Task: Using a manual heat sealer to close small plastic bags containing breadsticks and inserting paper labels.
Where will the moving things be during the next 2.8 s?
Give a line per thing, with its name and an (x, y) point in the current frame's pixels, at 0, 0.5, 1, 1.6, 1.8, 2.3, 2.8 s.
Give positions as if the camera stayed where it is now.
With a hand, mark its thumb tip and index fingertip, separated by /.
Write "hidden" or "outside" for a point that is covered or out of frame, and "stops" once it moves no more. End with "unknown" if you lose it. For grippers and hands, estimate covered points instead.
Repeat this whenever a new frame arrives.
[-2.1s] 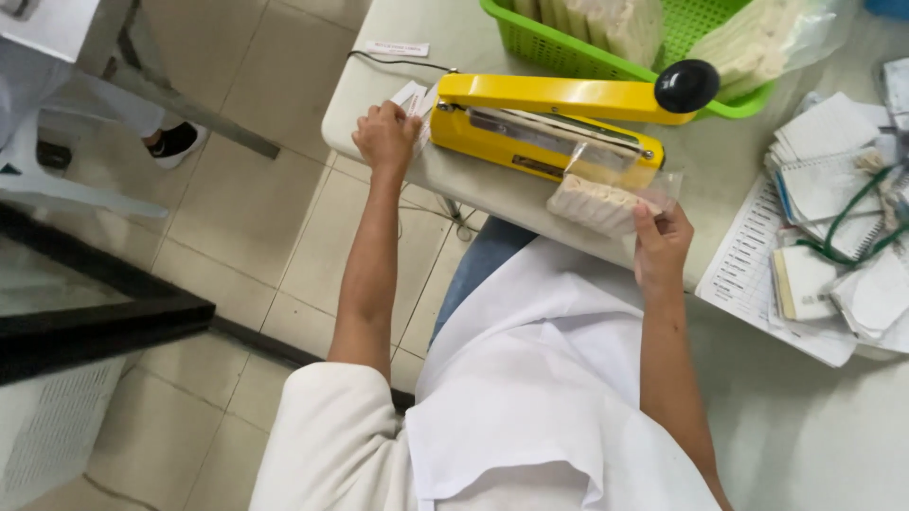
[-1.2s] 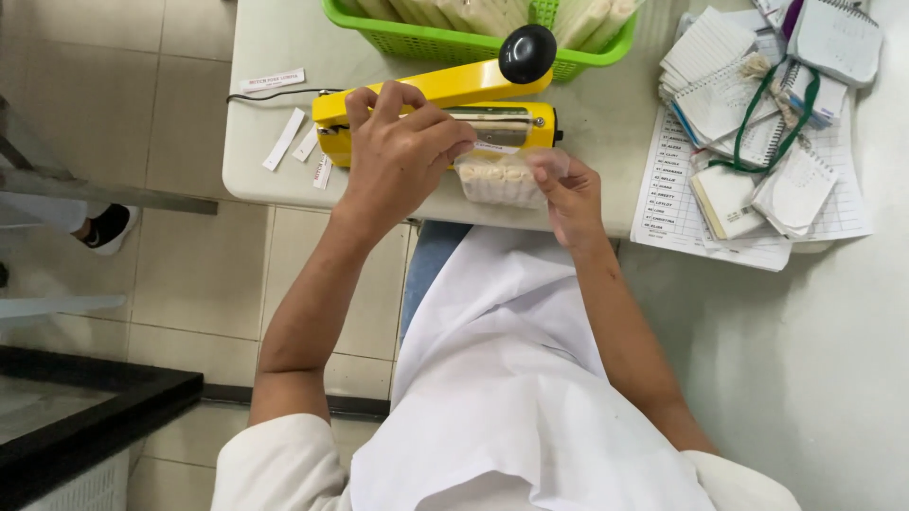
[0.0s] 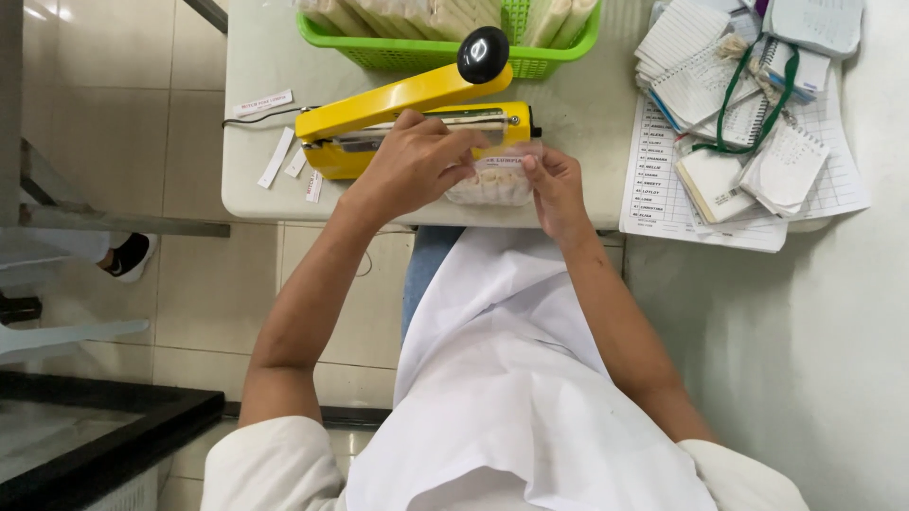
yellow heat sealer with black knob: (412, 119) (412, 119) (412, 119) (393, 120) (404, 127) (406, 120) (405, 115)
clear bag of breadsticks: (493, 177) (487, 175) (481, 182) (433, 185) (431, 190) (438, 182) (439, 180)
white printed paper label: (500, 162) (492, 162) (487, 173) (425, 123) (421, 132) (433, 126) (435, 125)
left hand: (475, 168)/(480, 152) (472, 180)/(471, 160) (476, 208)/(480, 173) (417, 159)/(426, 160) (415, 159)/(425, 158) (424, 163)/(431, 160) (422, 165)/(427, 156)
right hand: (513, 154)/(504, 151) (526, 151)/(511, 154) (529, 150)/(516, 159) (447, 18)/(476, 18) (469, 61)/(499, 85) (490, 62)/(506, 91) (481, 47)/(505, 75)

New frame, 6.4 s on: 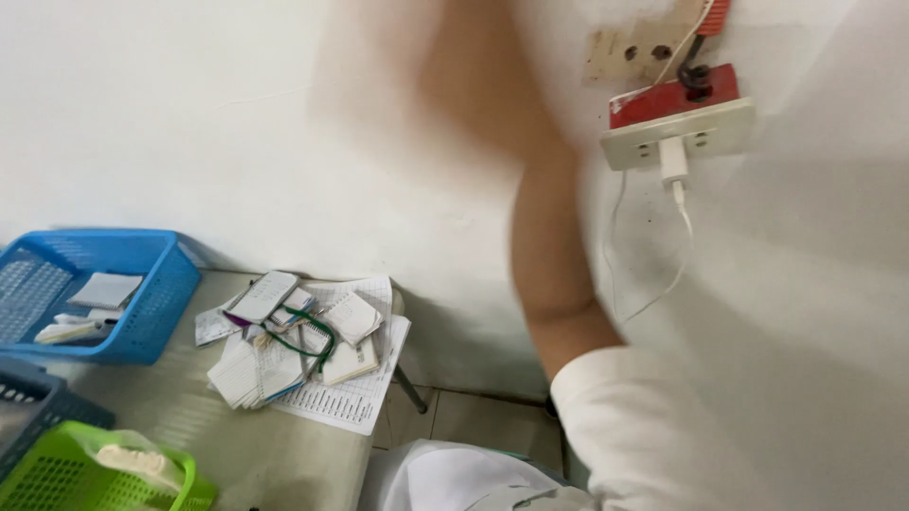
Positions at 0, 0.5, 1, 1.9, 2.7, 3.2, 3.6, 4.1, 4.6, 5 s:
right hand: (311, 402)/(242, 335) outside outside (277, 502)/outside outside outside outside outside outside outside

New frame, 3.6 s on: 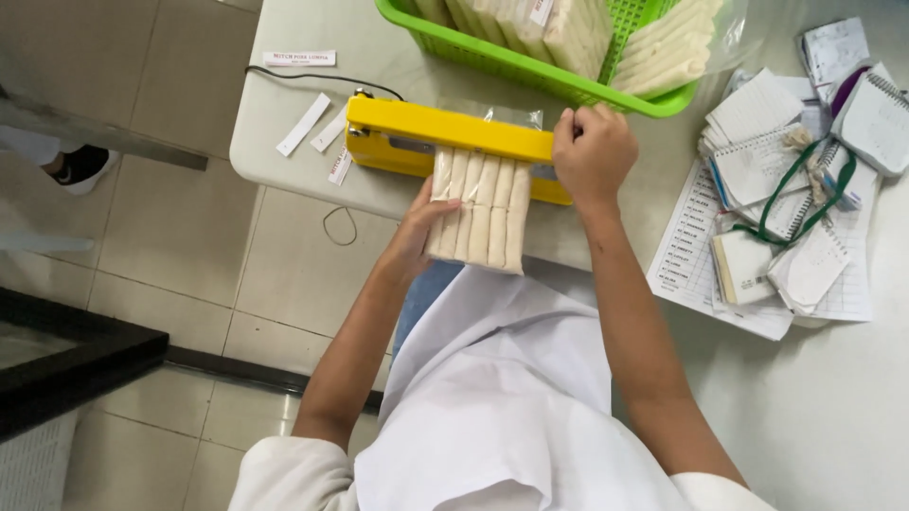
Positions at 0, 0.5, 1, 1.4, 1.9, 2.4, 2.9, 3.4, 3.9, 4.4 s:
clear bag of breadsticks: (480, 202) (477, 203) (495, 271) (563, 373) (515, 317) (541, 231) (541, 225) (539, 227) stops
white printed paper label: (341, 168) (341, 168) (341, 168) (341, 168) (341, 168) (341, 168) (341, 169) (323, 167) (442, 211) (547, 225)
left hand: (458, 206)/(450, 168) (438, 188)/(471, 178) (475, 220)/(511, 245) (544, 375)/(607, 373) (477, 285)/(532, 266) (516, 217)/(518, 204) (340, 170)/(331, 165) (331, 194)/(297, 186) (406, 212)/(416, 207) (523, 200)/(527, 212)
right hand: (570, 116)/(575, 145) (578, 113)/(578, 143) (495, 310)/(528, 240) (483, 452)/(547, 405) (581, 319)/(563, 250) (563, 229)/(578, 207) (588, 222)/(590, 214) (590, 228)/(591, 224) (576, 231)/(579, 225) (576, 241)/(578, 226)

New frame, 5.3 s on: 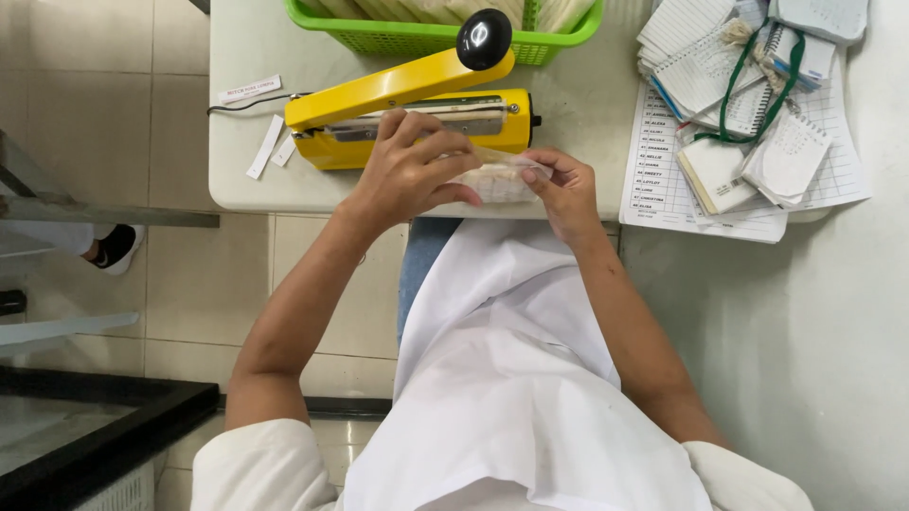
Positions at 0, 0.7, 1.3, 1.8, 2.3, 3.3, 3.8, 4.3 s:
clear bag of breadsticks: (500, 177) (495, 179) (492, 186) (442, 182) (442, 183) outside outside outside
clear bag of breadsticks: (564, 14) (564, 14) (564, 14) (564, 14) (564, 14) (564, 14) outside (578, 27)
white printed paper label: (500, 162) (496, 172) (490, 147) (422, 121) (423, 123) hidden hidden hidden
left hand: (487, 197)/(477, 165) (476, 167)/(467, 167) (472, 193)/(476, 175) (409, 156)/(425, 154) (411, 157)/(423, 153) outside outside (682, 0)/outside
right hand: (522, 172)/(523, 161) (534, 170)/(520, 164) (542, 127)/(546, 147) (430, 41)/(469, 39) (496, 57)/(511, 83) outside outside unknown

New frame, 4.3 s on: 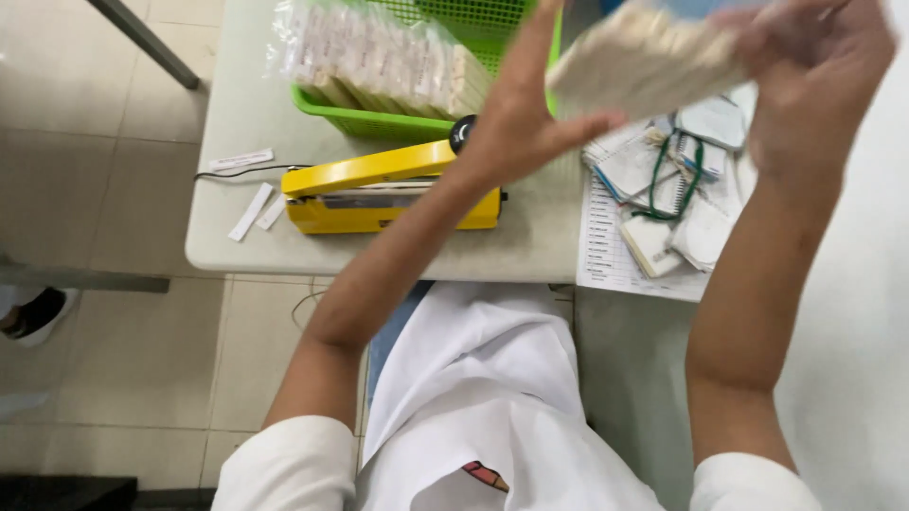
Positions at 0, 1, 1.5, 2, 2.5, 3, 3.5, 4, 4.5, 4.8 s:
clear bag of breadsticks: (538, 124) (548, 263) (524, 286) (413, 238) (401, 226) (405, 222) (409, 224) (425, 236) (435, 233) (443, 234)
left hand: (618, 115)/outside (531, 254)/(542, 250) (516, 289)/(511, 247) (404, 242)/(397, 218) (391, 230)/(394, 215) (390, 226)/(392, 210) (392, 225)/(391, 210) (421, 254)/(413, 210) (258, 227)/(261, 218) (232, 240)/(244, 231)

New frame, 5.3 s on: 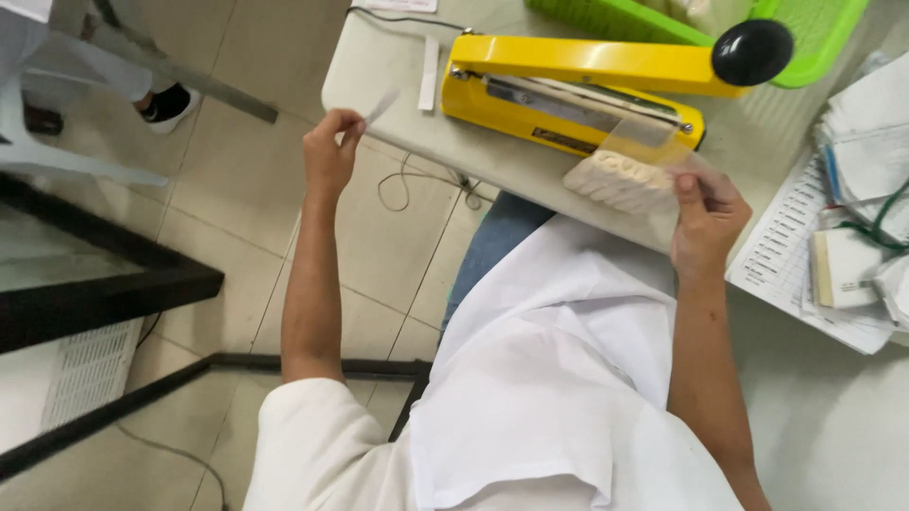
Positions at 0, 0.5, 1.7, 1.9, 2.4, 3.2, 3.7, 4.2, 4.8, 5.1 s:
clear bag of breadsticks: (631, 175) (626, 178) (645, 187) (638, 186) (638, 195) (638, 194) (588, 178) (575, 175) stops
white printed paper label: (379, 108) (528, 130) (670, 179) (652, 181) (644, 193) (622, 180) (607, 110) (594, 111) stops
left hand: (364, 125)/(364, 124) (493, 122)/(499, 117) (655, 155)/(656, 159) (635, 147)/(643, 158) (625, 200)/(636, 182) (607, 206)/(626, 126) (585, 149)/(582, 146) (575, 137)/(572, 139) (576, 137)/(572, 138) (575, 152)/(571, 134)
right hand: (683, 176)/(683, 169) (677, 179)/(676, 176) (669, 199)/(665, 182) (666, 203)/(665, 191) (668, 208)/(663, 198) (713, 196)/(674, 196) (676, 98)/(672, 99) (688, 65)/(711, 100) (695, 68)/(704, 102) (696, 33)/(710, 64)

